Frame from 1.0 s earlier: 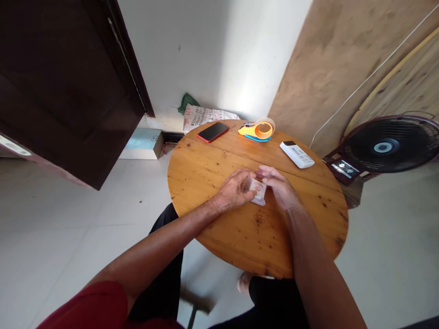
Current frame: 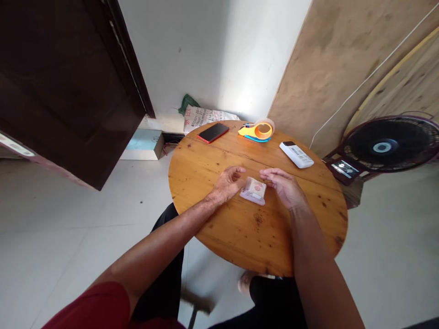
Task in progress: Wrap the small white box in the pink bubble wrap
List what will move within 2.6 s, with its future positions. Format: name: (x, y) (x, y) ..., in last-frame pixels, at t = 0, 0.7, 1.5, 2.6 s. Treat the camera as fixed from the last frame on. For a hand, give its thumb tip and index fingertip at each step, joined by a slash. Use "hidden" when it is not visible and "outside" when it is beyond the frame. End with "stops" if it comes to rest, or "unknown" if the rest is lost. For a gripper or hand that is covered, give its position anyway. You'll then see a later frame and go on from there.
pink bubble wrap: (254, 191) (253, 191) (254, 192) (264, 192)
left hand: (243, 182)/(245, 173) (247, 182)/(247, 179) (247, 184)/(249, 182) (262, 196)/(259, 186)
right hand: (268, 175)/(265, 173) (260, 182)/(259, 178) (264, 178)/(261, 178) (290, 166)/(288, 167)

